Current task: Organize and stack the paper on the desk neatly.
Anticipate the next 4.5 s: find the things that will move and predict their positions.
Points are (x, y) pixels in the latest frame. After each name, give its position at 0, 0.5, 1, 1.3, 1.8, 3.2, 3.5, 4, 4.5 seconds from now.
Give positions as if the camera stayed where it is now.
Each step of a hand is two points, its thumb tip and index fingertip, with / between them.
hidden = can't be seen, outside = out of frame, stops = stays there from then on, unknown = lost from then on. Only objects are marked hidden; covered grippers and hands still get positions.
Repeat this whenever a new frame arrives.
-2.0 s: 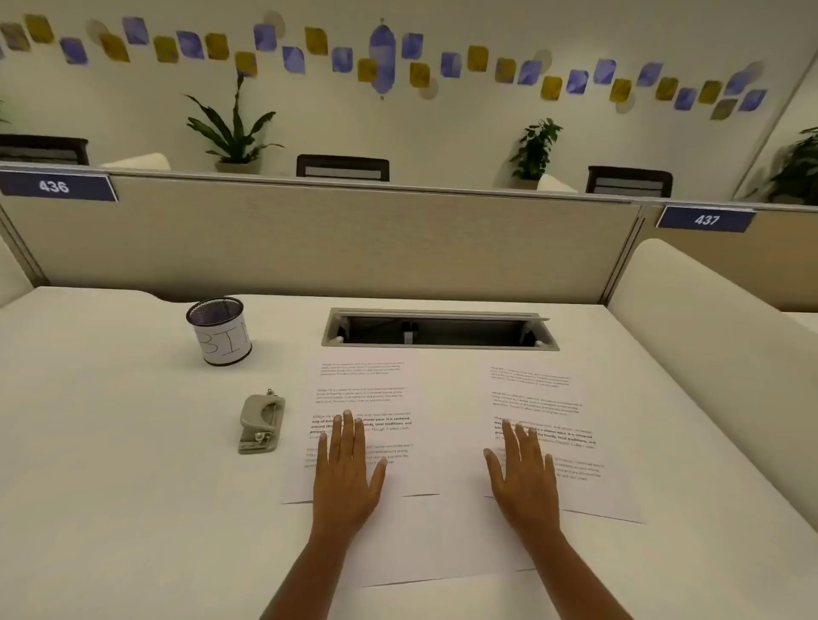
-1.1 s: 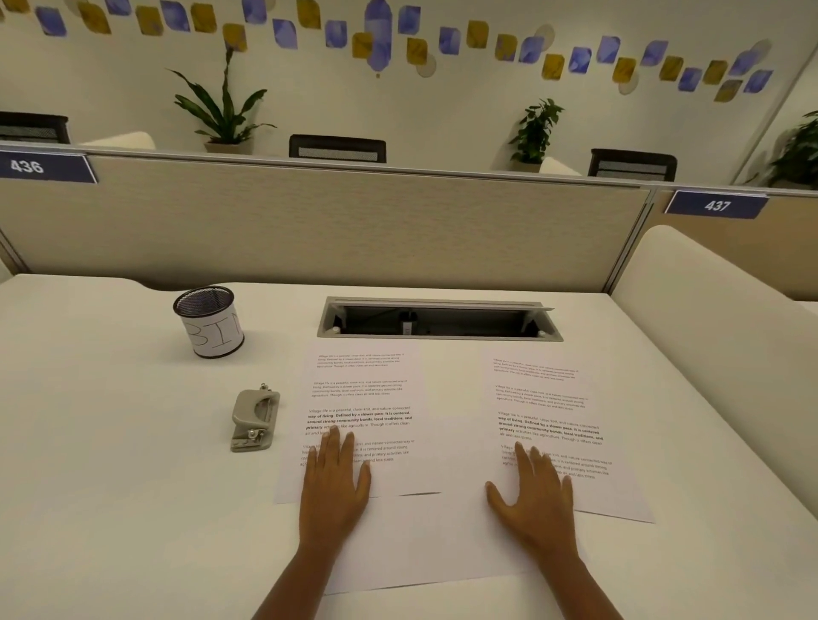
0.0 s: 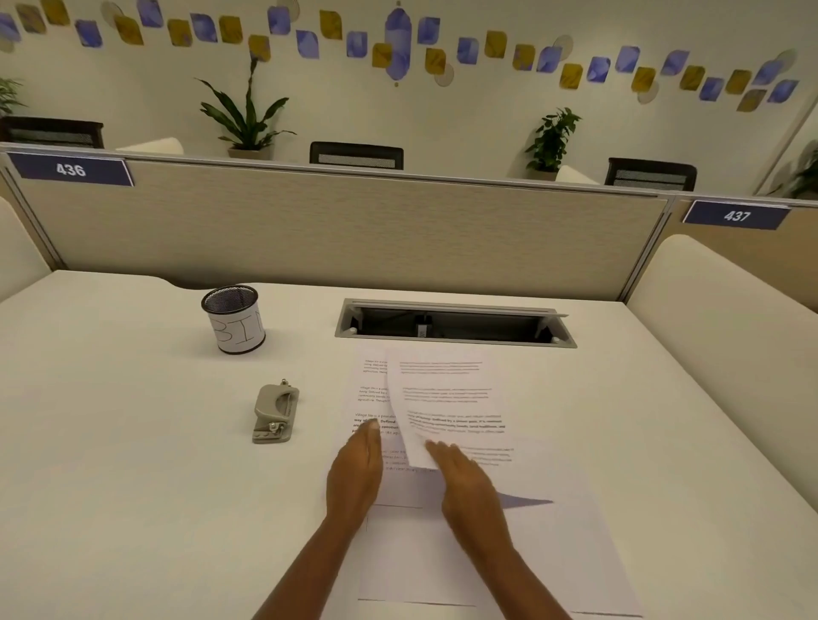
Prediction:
printed paper sheet (top of stack): (492, 531) (492, 531) (488, 534) (488, 528) (588, 383) (446, 461) (453, 438) (466, 504) (472, 472)
left hand: (373, 424)/(380, 420) (385, 466)/(366, 425) (385, 466)/(367, 425) (384, 466)/(367, 426) (384, 467)/(368, 427) (356, 473)/(345, 418) (376, 458)/(374, 457) (488, 466)/(481, 436) (373, 462)/(358, 439)
right hand: (457, 517)/(432, 462) (503, 469)/(529, 446) (536, 488)/(588, 467) (557, 475)/(589, 454) (596, 373)/(594, 372) (499, 491)/(491, 485) (529, 456)/(551, 431) (480, 461)/(472, 454) (520, 463)/(545, 437)

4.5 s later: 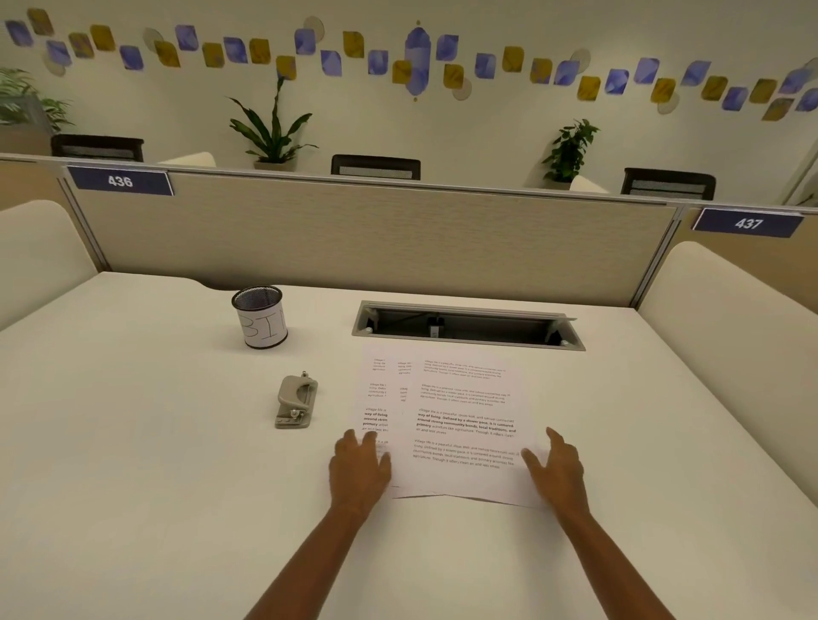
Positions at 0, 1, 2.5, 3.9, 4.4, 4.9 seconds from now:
printed paper sheet (top of stack): (465, 424) (448, 430) (474, 362) (450, 416) (461, 413) (458, 406)
left hand: (385, 448)/(372, 427) (377, 427)/(370, 435) (393, 391)/(392, 362) (399, 399)/(407, 389) (340, 395)/(336, 379) (349, 388)/(350, 381)
right hand: (524, 454)/(549, 431) (477, 481)/(501, 437) (534, 397)/(534, 382) (493, 443)/(496, 445) (546, 452)/(545, 438) (557, 409)/(558, 396)

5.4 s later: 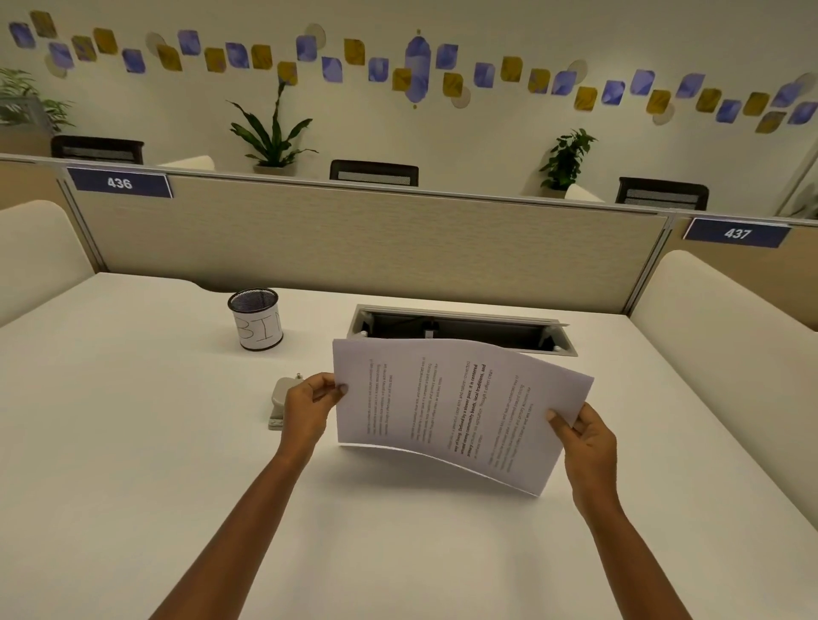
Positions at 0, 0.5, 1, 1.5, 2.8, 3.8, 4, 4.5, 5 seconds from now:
printed paper sheet (top of stack): (454, 408) (452, 412) (456, 417) (488, 421) (451, 397) (450, 388) (448, 389) (439, 433) (445, 417)
left hand: (343, 383)/(347, 377) (354, 416)/(353, 400) (374, 423)/(378, 418) (400, 445)/(405, 436) (389, 367)/(384, 351) (380, 377)/(382, 367) (377, 393)/(384, 385) (365, 403)/(367, 388) (338, 402)/(328, 386)
right hand: (551, 409)/(553, 392) (530, 460)/(550, 440) (502, 472)/(522, 477) (495, 469)/(505, 444) (524, 389)/(529, 372) (516, 402)/(522, 390) (504, 431)/(510, 416) (479, 471)/(475, 462) (511, 467)/(516, 449)

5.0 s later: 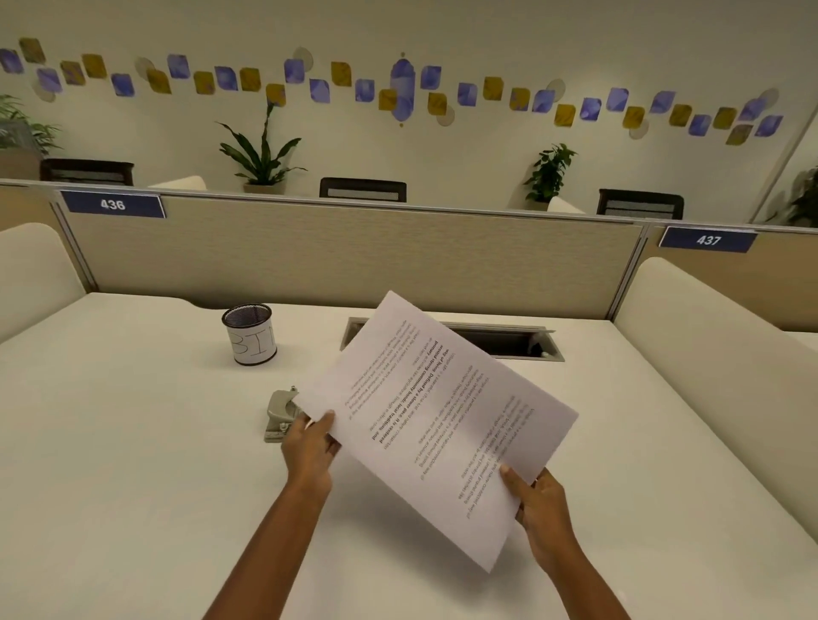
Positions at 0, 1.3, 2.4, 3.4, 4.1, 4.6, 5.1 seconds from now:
printed paper sheet (top of stack): (437, 422) (452, 413) (458, 408) (441, 392) (427, 428) (426, 452) (425, 451)
left hand: (333, 411)/(323, 396) (361, 410)/(366, 403) (376, 422)/(382, 409) (373, 431)/(379, 414) (365, 456)/(370, 451) (362, 470)/(359, 464) (286, 403)/(265, 399)
right hand: (502, 468)/(506, 450) (529, 448)/(553, 430) (511, 440)/(508, 421) (489, 436)/(488, 421) (481, 445)/(476, 437) (478, 469)/(474, 468) (480, 467)/(478, 472)

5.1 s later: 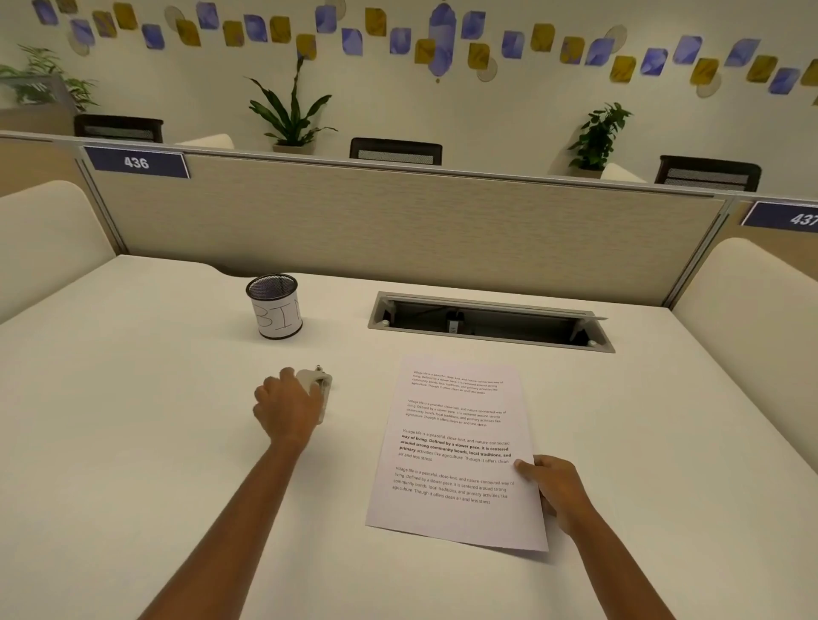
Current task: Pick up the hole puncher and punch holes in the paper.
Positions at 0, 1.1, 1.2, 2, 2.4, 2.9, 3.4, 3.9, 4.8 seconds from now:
printed paper sheet (top of stack): (458, 445) (476, 424) (476, 426) (478, 439) (476, 438) (471, 438) (473, 441) stops
gray hole punch: (308, 395) (364, 409) (370, 411) (378, 407) (376, 410) (389, 417) (391, 418) (396, 418) (392, 425)
left hand: (310, 385)/(289, 380) (359, 403)/(359, 407) (365, 406)/(365, 409) (368, 386)/(382, 394) (370, 393)/(378, 402) (389, 401)/(391, 411) (389, 402)/(392, 414) (391, 406)/(392, 413) (385, 415)/(390, 418)
right hand: (518, 469)/(515, 474) (539, 465)/(534, 452) (540, 465)/(535, 453) (549, 477)/(547, 466) (547, 477)/(543, 463) (541, 475)/(538, 461) (541, 482)/(540, 471) stops

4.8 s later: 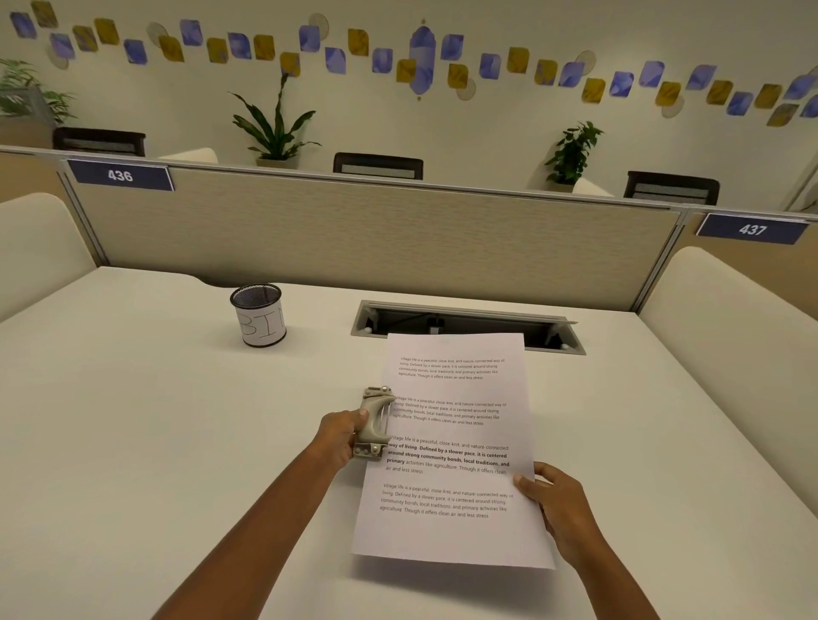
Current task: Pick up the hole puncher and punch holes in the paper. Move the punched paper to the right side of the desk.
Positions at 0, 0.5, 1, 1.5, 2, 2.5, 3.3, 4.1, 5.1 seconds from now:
printed paper sheet (top of stack): (452, 444) (457, 448) (470, 448) (506, 448) (504, 455) (506, 458) (533, 417) (553, 415) (586, 424)
gray hole punch: (373, 424) (379, 428) (364, 420) (318, 425) (311, 428) stops
left hand: (367, 417)/(372, 419) (372, 422)/(375, 425) (363, 402)/(367, 413) (324, 406)/(317, 420) (317, 414)/(304, 429) (311, 418)/(296, 422) (445, 412)/(449, 411) (478, 422)/(481, 441) (525, 427)/(519, 411)
right hand: (515, 479)/(513, 467) (520, 484)/(518, 473) (534, 482)/(531, 471) (567, 490)/(566, 477) (564, 497)/(563, 484) (567, 500)/(565, 485) (602, 467)/(597, 457) (634, 471)/(624, 461) (670, 458)/(665, 447)

